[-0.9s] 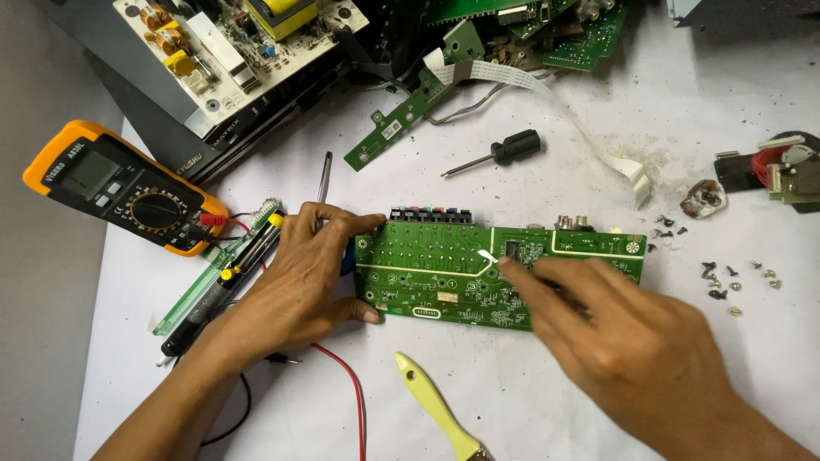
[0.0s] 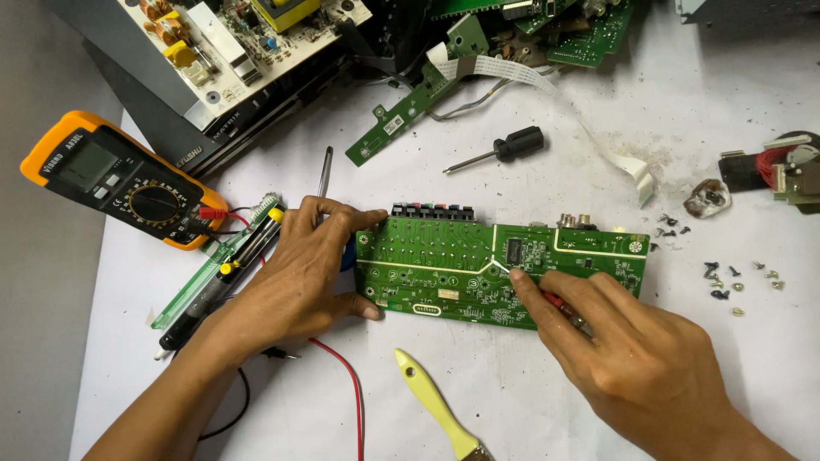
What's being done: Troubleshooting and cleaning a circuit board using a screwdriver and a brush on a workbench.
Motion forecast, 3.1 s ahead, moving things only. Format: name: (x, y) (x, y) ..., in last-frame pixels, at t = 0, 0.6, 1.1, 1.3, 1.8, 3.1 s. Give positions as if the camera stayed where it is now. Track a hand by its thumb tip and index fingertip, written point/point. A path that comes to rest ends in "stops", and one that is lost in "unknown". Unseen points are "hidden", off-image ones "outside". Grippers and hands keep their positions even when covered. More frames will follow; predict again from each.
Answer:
green rectangular circuit board: (500, 273) (498, 272) (499, 272) (498, 272) (497, 270) (486, 261)
small red-handled screwdriver: (551, 298) (547, 297) (551, 299) (549, 292) (550, 290) (537, 274)
right hand: (561, 292)/(520, 274) (551, 288)/(512, 270) (560, 296)/(520, 271) (569, 288)/(519, 264) (560, 284)/(520, 258) (552, 269)/(511, 236)

